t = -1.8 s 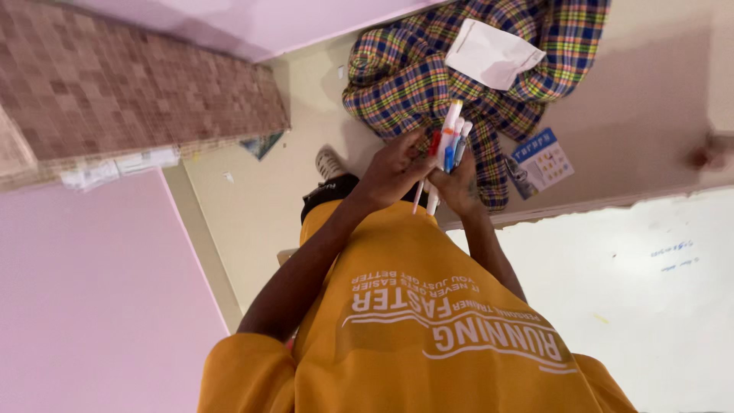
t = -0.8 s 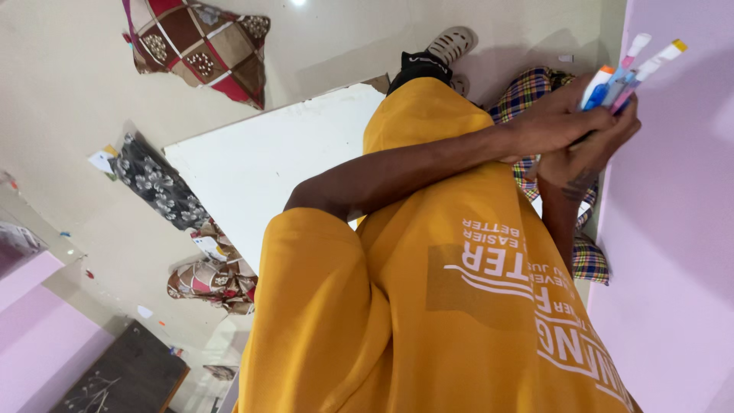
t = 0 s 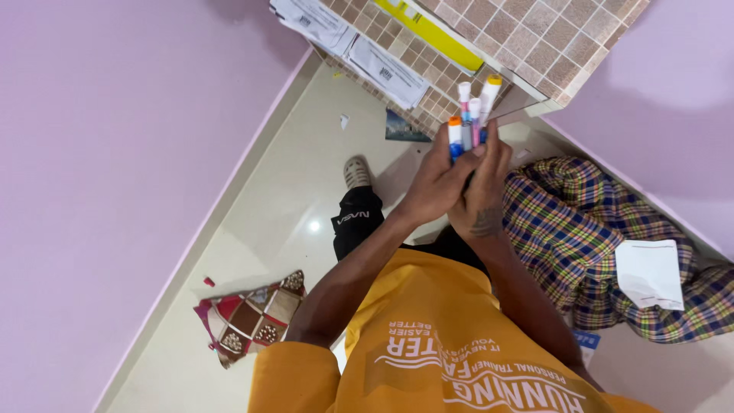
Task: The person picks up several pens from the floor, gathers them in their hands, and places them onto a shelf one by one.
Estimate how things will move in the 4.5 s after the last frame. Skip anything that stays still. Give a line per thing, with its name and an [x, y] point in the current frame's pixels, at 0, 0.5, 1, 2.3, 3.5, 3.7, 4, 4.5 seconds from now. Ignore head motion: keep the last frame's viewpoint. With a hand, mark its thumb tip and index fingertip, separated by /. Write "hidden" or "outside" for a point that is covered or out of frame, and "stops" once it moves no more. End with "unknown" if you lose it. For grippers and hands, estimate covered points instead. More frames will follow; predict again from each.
bunch of pens: [468, 135] [421, 95] [420, 109] [418, 106] [427, 113] [427, 111] [430, 115] [423, 111]
pink pencil with yellow end: hidden hidden hidden hidden [447, 114] [445, 121] [447, 116] [486, 119]
pair of white markers: [478, 120] [427, 83] [428, 97] [425, 83] [417, 113] [416, 104] stops
left hand: [480, 142]/[473, 119] [429, 117]/[430, 99] [428, 125]/[429, 104] [437, 102]/[436, 93] [456, 118]/[444, 88] [455, 119]/[441, 92] stops
right hand: [447, 164]/[499, 119] [412, 145]/[447, 95] [405, 154]/[444, 113] [422, 161]/[443, 123] [430, 158]/[437, 151] [428, 158]/[432, 160] [432, 160]/[431, 170] [465, 134]/[478, 124]

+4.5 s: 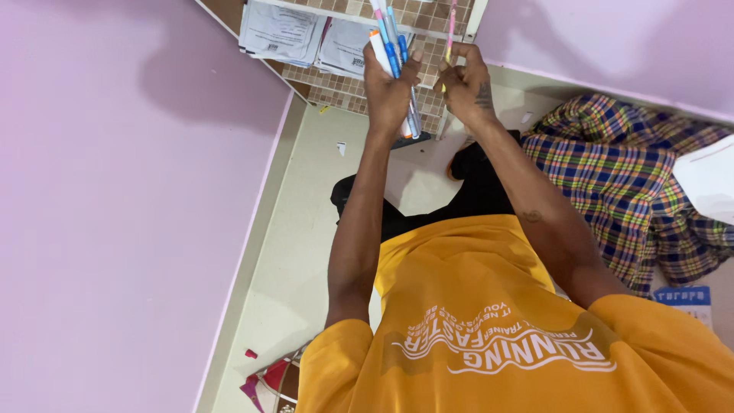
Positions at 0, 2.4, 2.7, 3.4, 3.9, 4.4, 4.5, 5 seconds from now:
bunch of pens: [395, 64] hidden [427, 22] [418, 54] [421, 58] [416, 71] [416, 72] [409, 81]
pink pencil with yellow end: [450, 41] hidden outside hidden hidden hidden hidden hidden
pink pencil with white cap: hidden hidden hidden hidden hidden [435, 84] [435, 84] [427, 61]
pair of white markers: [384, 62] hidden hidden [410, 64] [419, 78] hidden hidden hidden
right hand: [441, 67]/[447, 54] outside [452, 15]/outside [419, 82]/[428, 84] [435, 92]/[442, 83] [417, 102]/[429, 86] [414, 106]/[432, 92] [447, 90]/[438, 91]

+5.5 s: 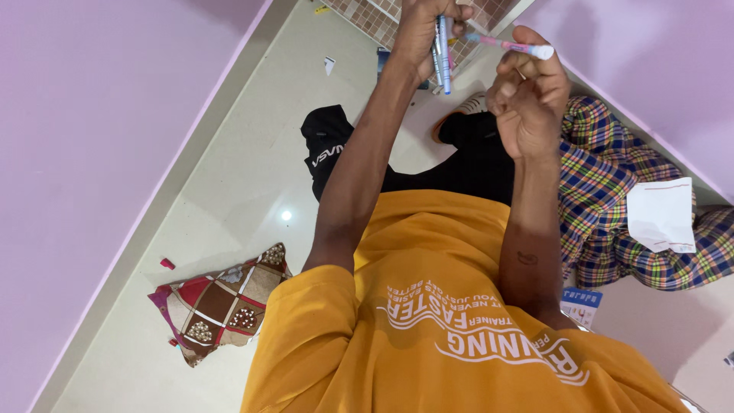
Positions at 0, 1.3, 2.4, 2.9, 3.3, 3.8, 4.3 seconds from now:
bunch of pens: [442, 44] [455, 73] [450, 66] [458, 67] [457, 65] [462, 48] [460, 52]
pink pencil with white cap: [510, 45] [555, 38] hidden hidden hidden hidden hidden
pink pencil with white cap: hidden hidden [435, 27] [453, 22] [454, 20] [468, 52] [471, 52]
pair of white markers: hidden [461, 43] [433, 43] [448, 41] [447, 39] [466, 11] [470, 13]
left hand: [458, 10]/[448, 9] [487, 66]/[483, 37] [473, 41]/[455, 27] [490, 46]/[470, 30] [488, 45]/[469, 30] [480, 34]/[485, 7] [483, 37]/outside
right hand: [504, 80]/[517, 34] [587, 19]/[575, 32] unknown

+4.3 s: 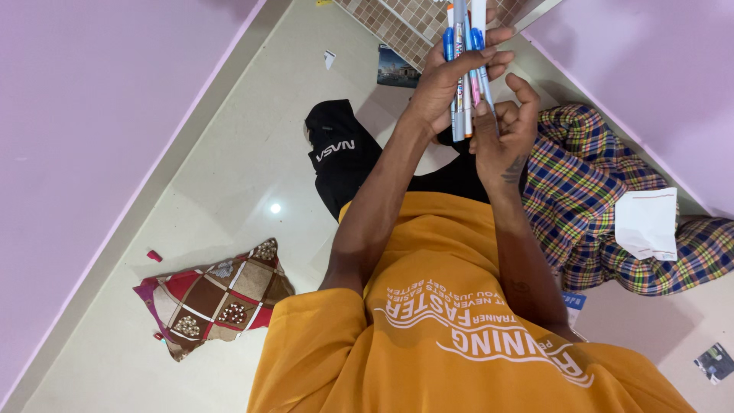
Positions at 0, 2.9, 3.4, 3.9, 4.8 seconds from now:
bunch of pens: [461, 67] [402, 87] [402, 86] [417, 77] [417, 84]
blue-capped pen: [483, 69] [418, 97] [418, 95] [433, 94] [462, 96]
pair of white markers: [473, 28] [386, 51] [387, 49] [416, 46] [431, 65]
left hand: [485, 53]/[490, 12] [410, 64]/[405, 45] [411, 63]/[405, 43] [433, 65]/[432, 29] [422, 61]/[446, 18]

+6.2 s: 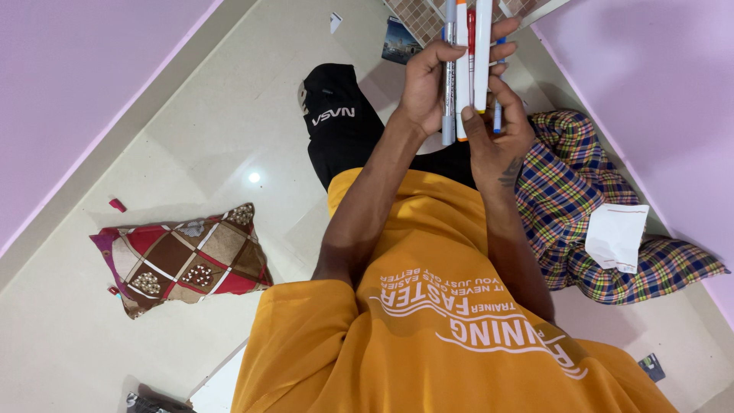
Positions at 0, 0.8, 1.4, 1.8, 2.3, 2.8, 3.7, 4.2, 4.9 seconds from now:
blue-capped pen: [499, 85] [501, 95] [495, 88] [516, 86] [550, 83] [505, 83] [499, 67] [504, 62] [503, 57]
pair of white markers: [474, 60] [466, 61] [469, 63] [478, 66] [505, 51] [472, 64] [480, 63] [486, 62] [490, 60]
left hand: [456, 52]/[500, 16] [448, 49]/[480, 6] [459, 55]/[478, 14] [457, 61]/[481, 10] [448, 53]/[464, 5] [465, 41]/[476, 17] [464, 64]/[488, 28] [453, 54]/[496, 47] [469, 61]/[493, 33]
right hand: [466, 106]/[485, 80] [462, 118]/[479, 100] [464, 109]/[486, 99] [502, 100]/[509, 97] [524, 103]/[537, 102] [473, 110]/[486, 113] [468, 110]/[488, 102] [481, 111]/[495, 100] [473, 103]/[494, 96]

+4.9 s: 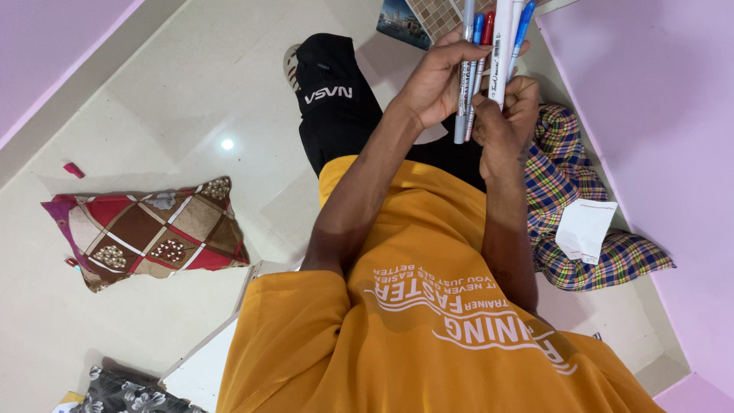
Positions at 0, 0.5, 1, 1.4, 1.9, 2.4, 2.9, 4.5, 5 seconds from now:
bunch of pens: [471, 71] [464, 72] [463, 73] [455, 78] [441, 90] [439, 91] [441, 94] [450, 122] [451, 125]
blue-capped pen: [517, 48] [499, 54] [483, 60] [471, 64] [456, 86] [451, 88] [454, 93] [462, 124] [463, 128]
pair of white markers: [503, 50] [501, 56] [496, 47] [514, 63] [556, 17] [562, 16] [546, 26] hidden [563, 30]
left hand: [482, 48]/[509, 21] [495, 53]/[509, 26] [492, 55]/[491, 11] [473, 48]/[482, 23] [460, 61]/[463, 30] [452, 62]/[451, 31] [457, 66]/[457, 34] [474, 100]/[477, 75] [475, 102]/[479, 78]
right hand: [480, 94]/[502, 90] [486, 94]/[498, 86] [475, 80]/[487, 83] [504, 79]/[496, 67] outside/[565, 1] outside/[570, 23] [566, 11]/[569, 29] [530, 27]/[544, 23] [518, 40]/[559, 10]

